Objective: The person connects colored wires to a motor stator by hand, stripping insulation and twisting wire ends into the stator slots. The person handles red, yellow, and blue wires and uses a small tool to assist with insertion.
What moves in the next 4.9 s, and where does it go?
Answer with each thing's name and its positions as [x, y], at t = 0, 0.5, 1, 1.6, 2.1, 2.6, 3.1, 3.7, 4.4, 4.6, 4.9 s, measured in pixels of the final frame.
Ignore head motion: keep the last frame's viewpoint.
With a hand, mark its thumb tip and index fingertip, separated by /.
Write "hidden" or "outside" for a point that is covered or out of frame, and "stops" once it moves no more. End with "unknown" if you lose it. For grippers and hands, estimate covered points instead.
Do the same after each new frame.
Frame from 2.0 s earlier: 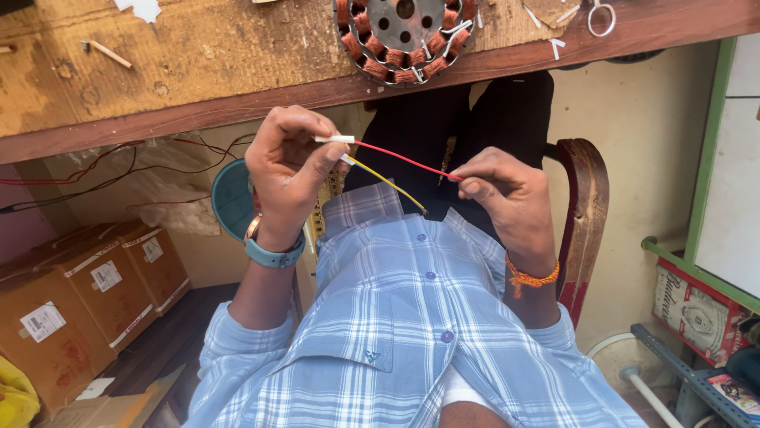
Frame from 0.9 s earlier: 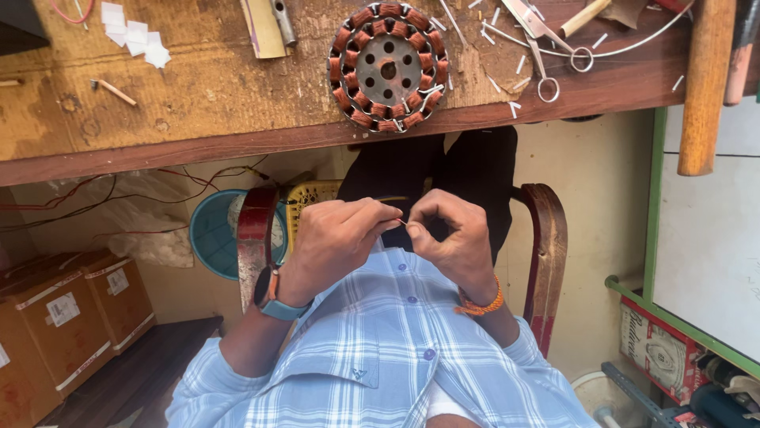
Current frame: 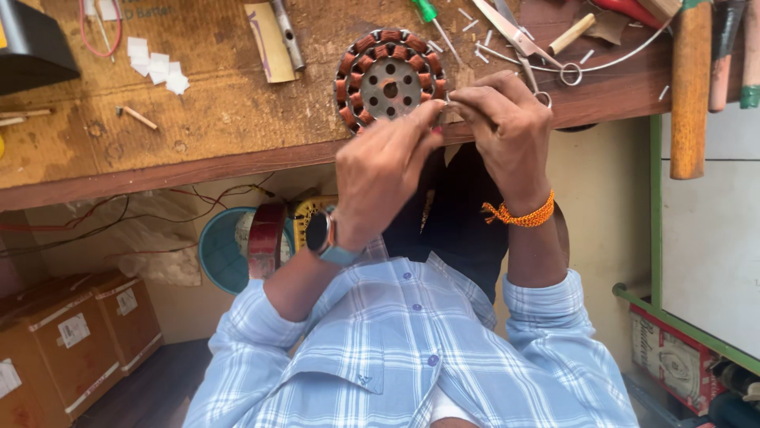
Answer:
left hand: [438, 137]/[434, 107] [437, 116]/[438, 94] [434, 118]/[434, 105] [440, 113]/[437, 103] [444, 116]/[439, 105] [435, 118]/[443, 103] [436, 118]/[444, 103] [443, 114]/[442, 103] [438, 121]/[439, 108] stops
right hand: [457, 102]/[457, 88] [466, 118]/[473, 110] [469, 117]/[475, 112] [447, 85]/[455, 75] [465, 102]/[479, 96] [458, 114]/[472, 105] [456, 97]/[467, 89] [454, 107]/[460, 98] [452, 113]/[464, 106] [452, 99]/[460, 91] [462, 103]/[472, 94]

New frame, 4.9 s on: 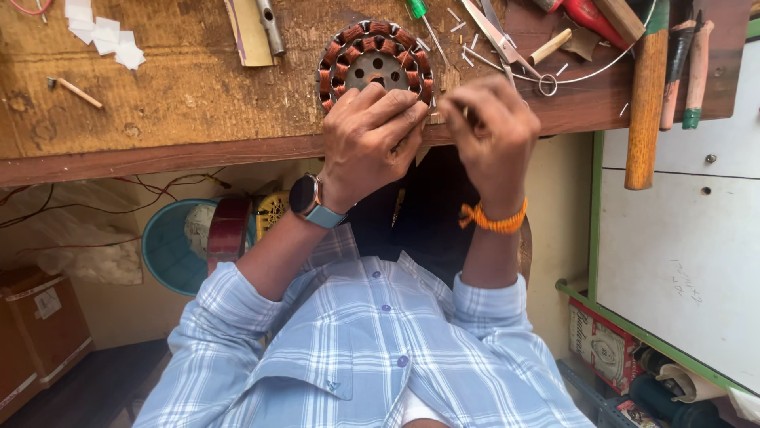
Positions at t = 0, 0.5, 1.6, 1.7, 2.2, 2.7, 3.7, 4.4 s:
right hand: [444, 104]/[454, 97] [443, 103]/[453, 96] [429, 99]/[436, 90] [424, 97]/[430, 89] [419, 101]/[423, 93] [414, 124]/[420, 111] [455, 101]/[441, 97] [439, 117]/[450, 112]

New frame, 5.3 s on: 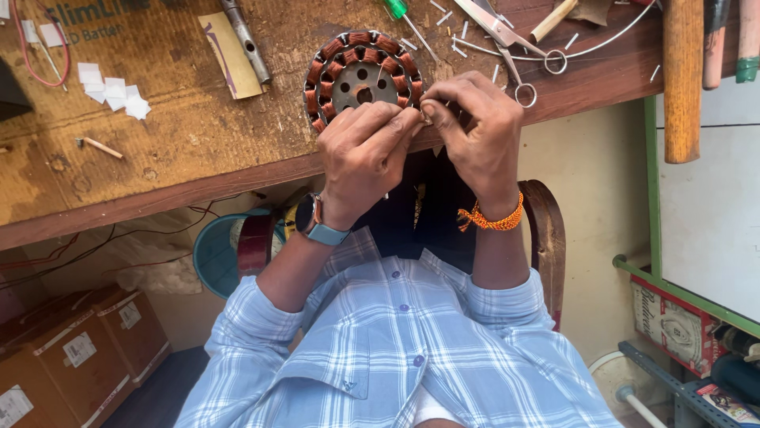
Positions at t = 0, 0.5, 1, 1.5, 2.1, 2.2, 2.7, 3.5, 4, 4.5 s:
red, yellow and blue wire bundle: [387, 194] [391, 191] [391, 189] [396, 187] stops
left hand: [417, 123]/[419, 112] [418, 120]/[413, 109] [416, 116]/[408, 104] [408, 112]/[402, 100] [403, 114]/[397, 102] stops
right hand: [424, 101]/[430, 92] [424, 122]/[437, 112] [431, 121]/[434, 99] [426, 132]/[430, 99] [428, 136]/[419, 110] [429, 134]/[423, 106] [426, 137]/[422, 104] [428, 137]/[423, 107] [435, 137]/[423, 112] [432, 115]/[424, 89]

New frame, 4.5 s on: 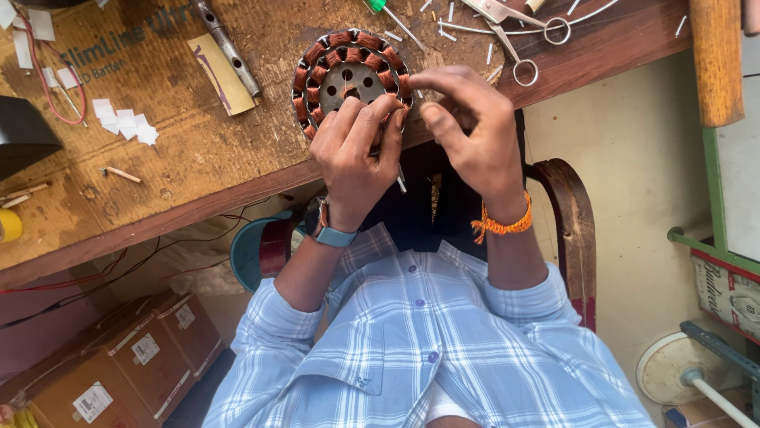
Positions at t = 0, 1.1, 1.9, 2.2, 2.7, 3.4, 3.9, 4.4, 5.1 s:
red, yellow and blue wire bundle: [401, 182] [398, 190] [394, 192] [391, 194] [387, 198] [382, 201] [383, 201] [384, 201] hidden
left hand: [398, 112]/[392, 102] [404, 106]/[398, 96] [406, 111]/[400, 103] [408, 109]/[402, 101] [406, 112]/[402, 102] [414, 110]/[408, 101] [405, 112]/[406, 99] [412, 107]/[406, 99] [416, 113]/[411, 107]
right hand: [426, 106]/[416, 81] [414, 101]/[420, 90] [427, 102]/[431, 82] [418, 98]/[426, 90] [424, 108]/[430, 101] [430, 107]/[426, 103] [434, 86]/[444, 122] [434, 103]/[433, 97] [429, 113]/[448, 84]

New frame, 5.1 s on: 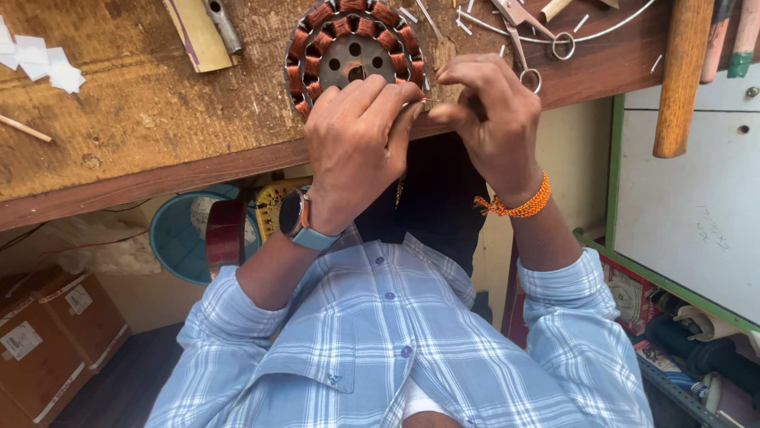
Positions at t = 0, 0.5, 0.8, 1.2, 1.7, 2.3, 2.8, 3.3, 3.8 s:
round motor stator with copper coils: [355, 65] [355, 65] [355, 65] [355, 65] [350, 72] [333, 85] [347, 76] stops
red, yellow and blue wire bundle: hidden hidden hidden [404, 153] [383, 160] [425, 185] [426, 179] [382, 196] [379, 186]
left hand: [415, 103]/[411, 97] [414, 104]/[408, 102] [413, 106]/[408, 106] [391, 102]/[378, 52] [312, 155]/[396, 31] [339, 164]/[349, 15] [378, 131]/[349, 14] [376, 212]/[374, 200] [369, 200]/[371, 179]
right hand: [427, 106]/[451, 77] [422, 98]/[438, 95] [441, 99]/[441, 126] [423, 171]/[421, 172] [391, 152]/[379, 126] [413, 185]/[422, 181] [422, 200]/[443, 192] [389, 223]/[407, 209] [388, 214]/[382, 190]

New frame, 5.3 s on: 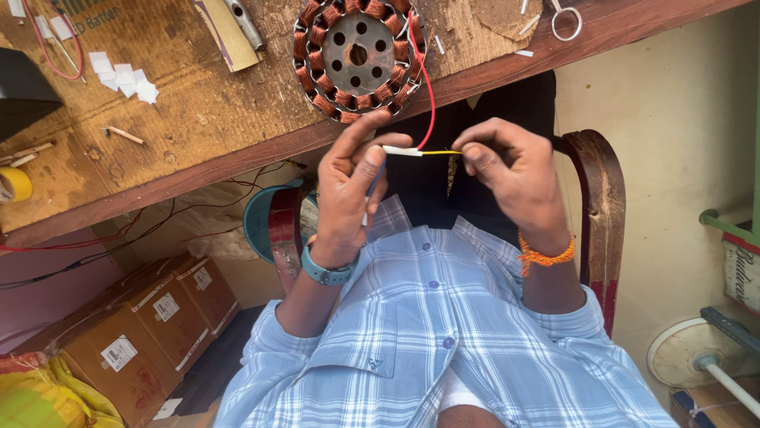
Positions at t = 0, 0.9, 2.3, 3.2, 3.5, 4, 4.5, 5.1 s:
red, yellow and blue wire bundle: [398, 151] [347, 149] [286, 152] [302, 155] [308, 162] [408, 185] [400, 153] [400, 155]
left hand: [377, 149]/[384, 116] [315, 154]/[318, 142] [170, 201]/[184, 161] [243, 153]/[259, 136] [277, 155]/[295, 141] [426, 107]/[434, 87] [383, 82]/[389, 84] [383, 87]/[394, 86]
right hand: [466, 149]/[460, 147] [482, 177]/[491, 170] [392, 108]/[409, 86] [407, 63]/[413, 50] [414, 56]/[424, 47] [437, 34]/[442, 29] [425, 47]/[432, 21] [415, 60]/[423, 43]

